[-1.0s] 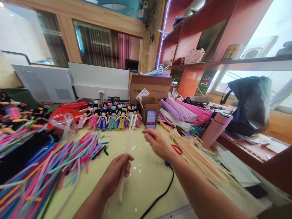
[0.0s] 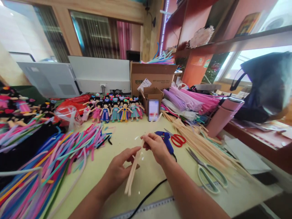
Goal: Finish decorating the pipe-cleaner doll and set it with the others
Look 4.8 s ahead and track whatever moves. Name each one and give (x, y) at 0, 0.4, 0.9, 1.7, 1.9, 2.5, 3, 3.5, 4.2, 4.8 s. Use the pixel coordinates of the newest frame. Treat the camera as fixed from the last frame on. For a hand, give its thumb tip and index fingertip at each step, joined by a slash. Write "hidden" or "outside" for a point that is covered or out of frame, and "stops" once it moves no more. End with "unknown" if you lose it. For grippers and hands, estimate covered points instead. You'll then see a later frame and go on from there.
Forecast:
beige pipe cleaners for the doll body: (138, 156) (138, 151) (135, 151) (126, 169) (125, 170) (125, 173) (125, 173) (124, 174) (121, 179) (123, 176)
left hand: (138, 165)/(141, 149) (140, 168)/(145, 161) (138, 166)/(143, 162) (118, 144)/(123, 143) (118, 144)/(123, 142) (117, 143)/(120, 144) (117, 143)/(119, 145) (113, 142)/(115, 143) (116, 144)/(118, 145) (116, 143)/(117, 145)
right hand: (142, 137)/(141, 140) (135, 142)/(134, 145) (132, 148)/(130, 148) (123, 171)/(120, 172) (122, 172)/(119, 175) (119, 173)/(119, 177) (119, 172)/(120, 176) (123, 168)/(114, 170) (120, 177)/(110, 182) (120, 178)/(113, 180)

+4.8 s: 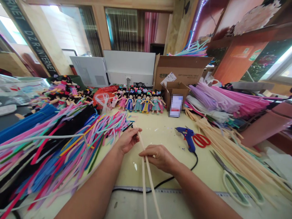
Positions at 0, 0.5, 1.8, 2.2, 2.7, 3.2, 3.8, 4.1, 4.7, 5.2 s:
beige pipe cleaners for the doll body: (145, 157) (145, 146) (148, 145) (148, 144) (147, 145) (146, 147) stops
left hand: (139, 129)/(141, 130) (139, 126)/(140, 129) (135, 128)/(137, 128) (138, 126)/(139, 128) (136, 126)/(140, 128) (136, 127)/(139, 128) (136, 126)/(141, 128) (137, 127)/(140, 129) (137, 127)/(139, 130) (134, 125)/(136, 128)
right hand: (143, 158)/(137, 158) (145, 151)/(144, 153) (146, 145)/(147, 148) (147, 147)/(148, 150) (147, 146)/(148, 150) (145, 149)/(146, 152) (146, 148)/(149, 152) (146, 148)/(149, 152) (146, 148)/(148, 152) (147, 150)/(143, 148)

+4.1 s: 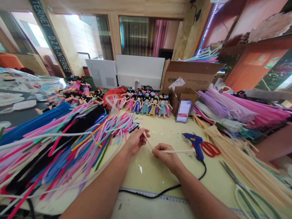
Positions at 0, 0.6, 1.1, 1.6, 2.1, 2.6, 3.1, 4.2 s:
beige pipe cleaners for the doll body: (153, 150) (153, 150) (152, 150) (149, 154) (147, 144) (147, 139) stops
right hand: (153, 151)/(156, 155) (153, 151)/(155, 155) (154, 153)/(150, 151) (151, 157)/(149, 157) (152, 154)/(154, 154) (152, 151)/(155, 152) stops

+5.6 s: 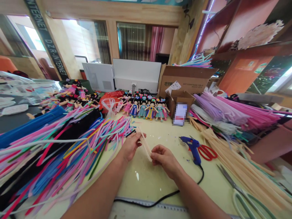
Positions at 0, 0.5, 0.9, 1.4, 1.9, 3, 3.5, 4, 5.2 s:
beige pipe cleaners for the doll body: (145, 146) (146, 146) (146, 147) (146, 146) (145, 147) (145, 149) (150, 150) (149, 151) (150, 153)
left hand: (142, 132)/(144, 136) (143, 132)/(144, 136) (143, 133)/(144, 136) (143, 132)/(146, 132) (143, 132)/(145, 134) (147, 133)/(147, 137) (151, 136)/(152, 139) (152, 137)/(154, 139) (152, 137)/(154, 136)
right hand: (149, 154)/(153, 154) (149, 155)/(152, 153) (149, 155)/(151, 153) (148, 156)/(150, 153) (148, 157)/(149, 156) (147, 154)/(148, 156) (147, 150)/(148, 159) (151, 151)/(150, 156) (150, 152)/(151, 153)

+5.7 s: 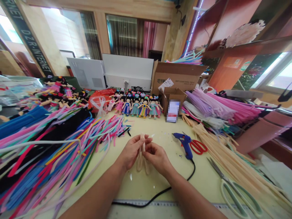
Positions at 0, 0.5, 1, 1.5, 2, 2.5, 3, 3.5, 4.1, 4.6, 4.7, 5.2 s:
beige pipe cleaners for the doll body: (142, 153) (142, 153) (143, 155) (143, 157) (144, 159) (145, 158) (145, 159) (142, 151) (141, 147) (142, 146) stops
left hand: (147, 137)/(148, 136) (146, 137)/(146, 139) (148, 138)/(148, 139) (147, 142)/(149, 145) (148, 147)/(148, 148) (146, 141)/(147, 143) (149, 146)/(148, 150) (144, 140)/(143, 142) (141, 136)/(140, 137) (141, 135)/(140, 136) (140, 134)/(140, 136) (137, 133)/(138, 134)
right hand: (143, 152)/(144, 153) (142, 152)/(142, 151) (141, 153)/(143, 160) (142, 157)/(144, 162) (141, 157)/(143, 163) (143, 151)/(140, 162) (143, 154)/(141, 162) (141, 161)/(147, 165) (143, 160)/(145, 165) (143, 159)/(142, 161) (143, 158)/(143, 161) (145, 156)/(145, 161)

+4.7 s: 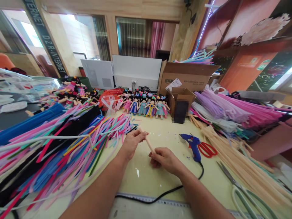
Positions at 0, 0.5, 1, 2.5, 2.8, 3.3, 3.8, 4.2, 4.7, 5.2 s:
beige pipe cleaners for the doll body: (149, 144) (148, 142) (148, 142) (147, 139) (147, 140) (147, 139) (148, 138) (148, 137) (150, 137) (154, 135)
left hand: (149, 133)/(148, 134) (146, 131)/(146, 132) (146, 131)/(145, 132) (143, 129)/(142, 130) (143, 129)/(142, 130) (142, 129)/(141, 130) (142, 129)/(142, 130) (142, 129)/(142, 130) (143, 130)/(142, 131) (145, 132)/(144, 131)
right hand: (150, 156)/(150, 159) (152, 154)/(152, 160) (152, 154)/(152, 159) (154, 148)/(155, 155) (155, 147)/(155, 156) (152, 150)/(153, 154) (153, 149)/(154, 155) (154, 147)/(154, 147) (161, 140)/(161, 141) (166, 138)/(167, 140)

